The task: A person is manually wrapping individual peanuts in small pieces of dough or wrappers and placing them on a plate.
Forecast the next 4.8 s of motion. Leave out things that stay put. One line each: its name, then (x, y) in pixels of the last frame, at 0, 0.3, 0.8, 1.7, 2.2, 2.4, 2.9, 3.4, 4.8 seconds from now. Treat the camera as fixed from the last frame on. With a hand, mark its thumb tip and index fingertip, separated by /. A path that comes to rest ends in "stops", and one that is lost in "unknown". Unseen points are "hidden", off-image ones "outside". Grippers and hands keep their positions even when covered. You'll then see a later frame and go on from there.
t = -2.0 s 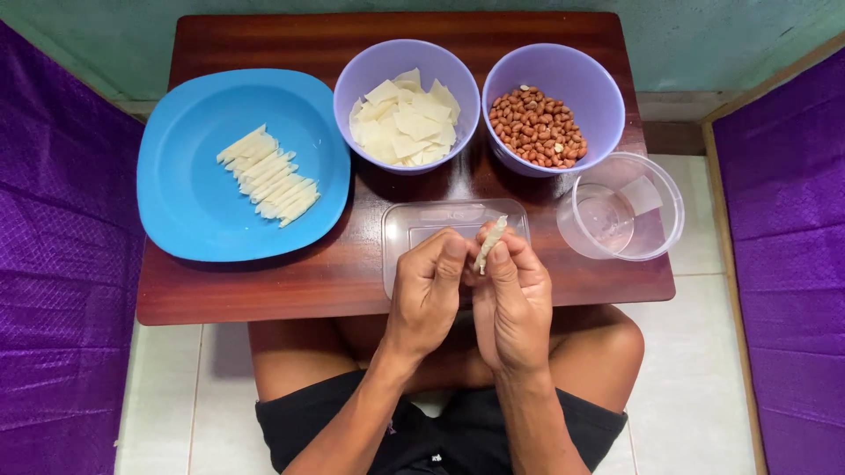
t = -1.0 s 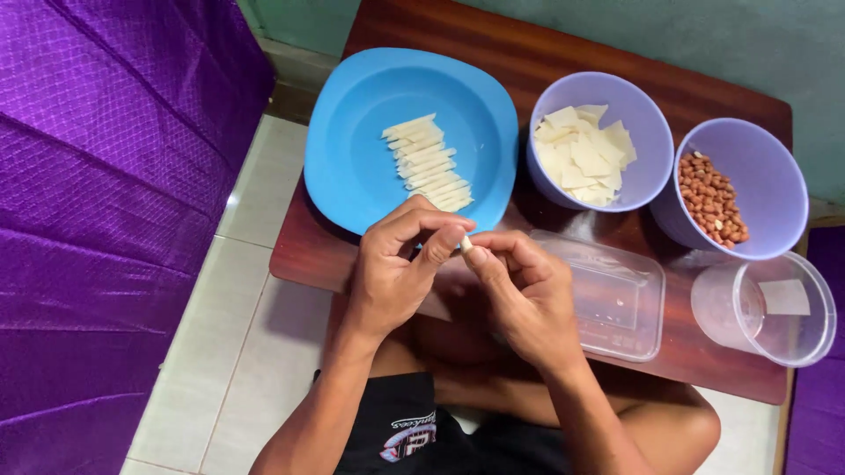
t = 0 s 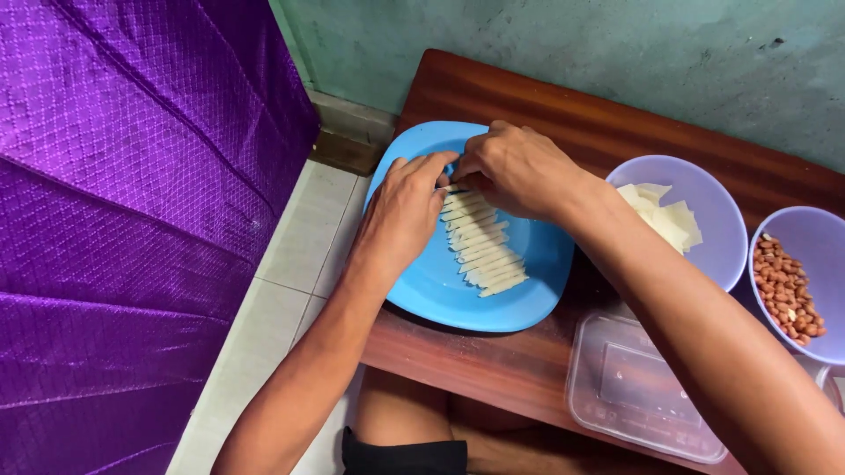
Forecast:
left hand: (439, 193)/(454, 158) (440, 192)/(459, 159) (437, 187)/(460, 153) (436, 185)/(458, 152) (437, 185)/(460, 153) (438, 186)/(459, 154) (435, 186)/(459, 151) (434, 184)/(459, 152) (619, 218)/(650, 189)
right hand: (477, 182)/(470, 185) (477, 183)/(467, 181) (475, 180)/(466, 181) (478, 178)/(470, 184) (477, 187)/(472, 186) (471, 184)/(470, 188) (476, 179)/(468, 178) (475, 184)/(466, 181) (704, 267)/(701, 267)

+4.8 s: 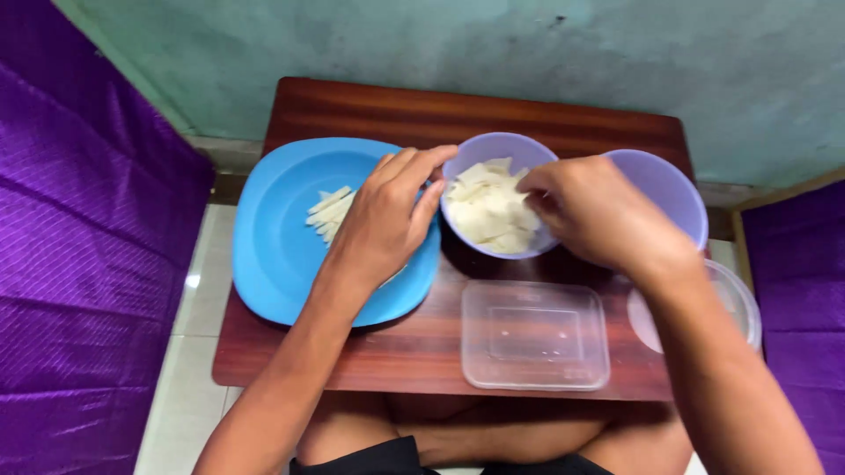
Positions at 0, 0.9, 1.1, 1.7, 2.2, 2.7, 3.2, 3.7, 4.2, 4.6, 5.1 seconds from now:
square pale dough wrapper: hidden (531, 185) (529, 180) (530, 186) (533, 183) (534, 185) (534, 177) (545, 199) (524, 191) stops
left hand: (443, 185)/(459, 153) (540, 200)/(540, 173) (523, 196)/(516, 175) (532, 192)/(530, 148) (519, 171)/(531, 136) (529, 204)/(531, 137) (527, 190)/(534, 138) (532, 182)/(541, 161) (535, 179)/(538, 173) (532, 174)/(524, 180) (540, 192)/(535, 198)
right hand: (544, 211)/(543, 211) (557, 188)/(549, 173) (556, 186)/(550, 165) (563, 177)/(545, 153) (551, 181)/(548, 148) (550, 179)/(547, 153) (546, 189)/(548, 148) (545, 196)/(541, 206) (539, 189)/(539, 146) (534, 195)/(531, 183) (542, 180)/(535, 174)

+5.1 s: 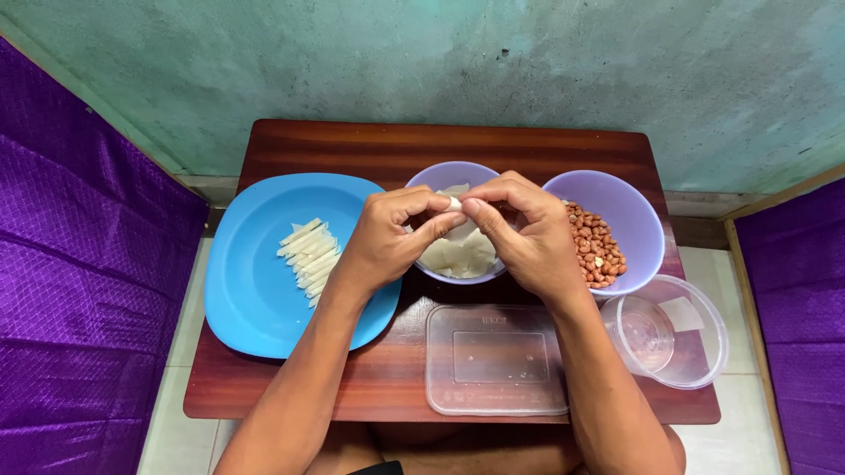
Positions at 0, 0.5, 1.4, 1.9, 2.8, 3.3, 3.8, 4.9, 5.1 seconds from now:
square pale dough wrapper: (454, 211) (472, 213) (464, 208) (464, 204) (464, 212) (463, 219) (465, 219) (454, 224) (456, 221)
left hand: (461, 216)/(457, 222) (464, 222)/(461, 224) (463, 218)/(460, 223) (467, 224)/(452, 222) (467, 227)/(454, 226) (453, 200)/(448, 231) (458, 208)/(445, 239) (465, 226)/(454, 219) (451, 205)/(452, 220)
right hand: (467, 203)/(462, 198) (479, 198)/(472, 198) (479, 200)/(476, 197) (478, 209)/(472, 216) (473, 210)/(469, 219) (475, 212)/(469, 225) (474, 214)/(470, 227) (461, 225)/(453, 196) (466, 221)/(462, 178)

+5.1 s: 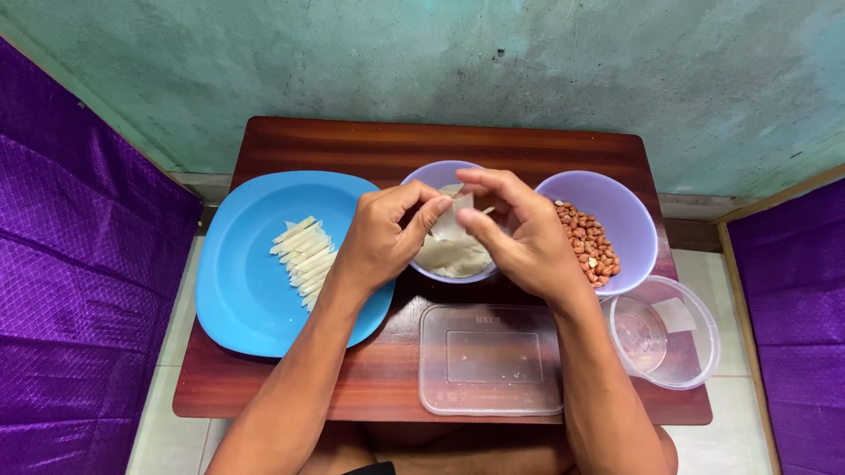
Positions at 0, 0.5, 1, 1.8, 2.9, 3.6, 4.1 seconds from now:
square pale dough wrapper: (452, 216) (447, 208) (450, 207) (517, 315) (487, 324) (478, 342) (478, 342)
left hand: (447, 201)/(448, 216) (446, 196)/(435, 227) (442, 195)/(425, 233) (520, 274)/(479, 284) (481, 346)/(485, 319) (539, 306)/(551, 287) (547, 275)/(555, 272)
right hand: (462, 216)/(458, 173) (463, 212)/(467, 168) (472, 205)/(471, 174) (536, 312)/(528, 298) (522, 339)/(519, 331) (564, 372)/(567, 354) (663, 246)/(653, 244)

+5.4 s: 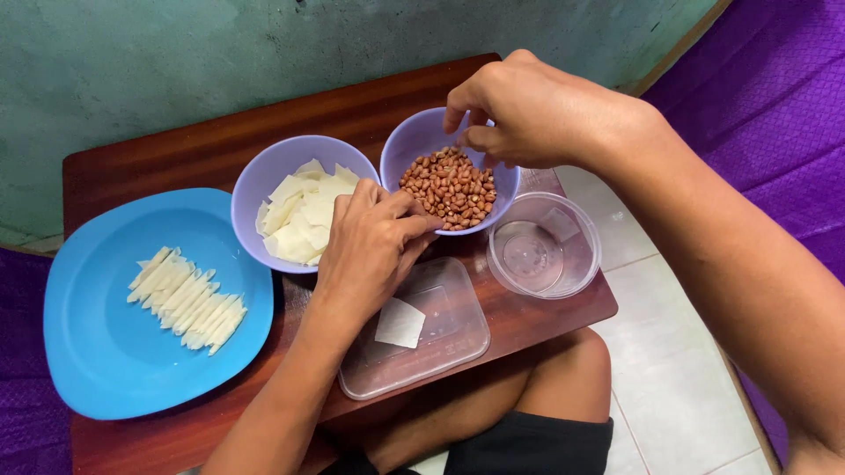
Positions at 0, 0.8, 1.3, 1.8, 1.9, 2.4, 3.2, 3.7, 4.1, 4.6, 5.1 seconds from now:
left hand: (428, 234)/(436, 223) (424, 239)/(434, 235) (425, 244)/(435, 239) (421, 244)/(429, 239) (421, 244)/(427, 238) (384, 283)/(378, 268) (394, 354)/(392, 349) stops
right hand: (481, 140)/(461, 128) (461, 169)/(472, 166) (440, 165)/(453, 159) (451, 156)/(456, 155) (460, 161)/(460, 163) (434, 317)/(420, 306) (406, 346)/(399, 342) (407, 350)/(398, 347) (401, 346)/(399, 345) (402, 348)/(400, 347) (404, 352)/(397, 350)

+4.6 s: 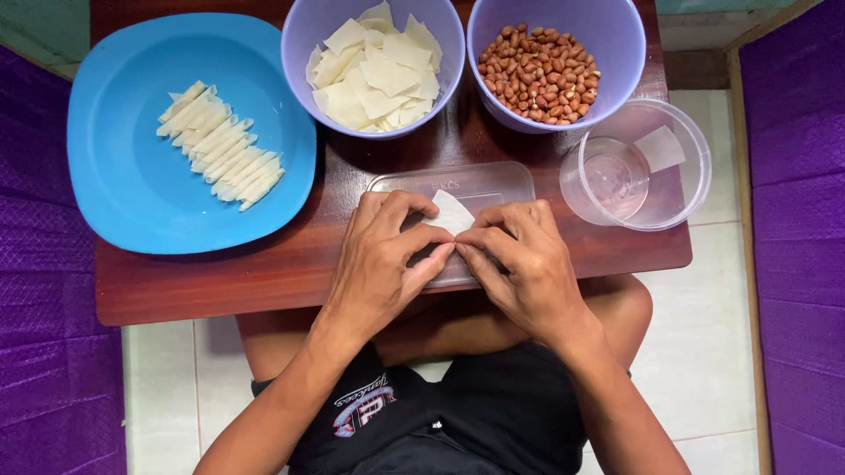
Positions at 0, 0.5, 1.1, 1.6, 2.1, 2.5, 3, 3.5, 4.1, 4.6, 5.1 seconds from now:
square pale dough wrapper: (449, 215) (452, 214) (449, 215) (448, 210) (448, 211) (446, 214) (440, 211) (442, 209) (437, 202) (437, 204) (426, 199)
left hand: (453, 246)/(448, 244) (452, 245)/(449, 237) (430, 220)/(438, 211) (446, 236)/(443, 227) (445, 237)/(441, 234) (423, 218)/(429, 208) (412, 214)/(420, 203) (411, 211)/(420, 201) (433, 222)/(431, 216) (403, 214)/(411, 203) (398, 206)/(405, 191)
right hand: (462, 243)/(460, 242) (464, 248)/(457, 244) (463, 247)/(455, 230) (458, 244)/(453, 222) (458, 249)/(451, 215) (460, 247)/(451, 228) (448, 243)/(444, 215) (442, 234)/(441, 199) (451, 234)/(440, 198) (450, 227)/(436, 209) (436, 202)/(437, 200)

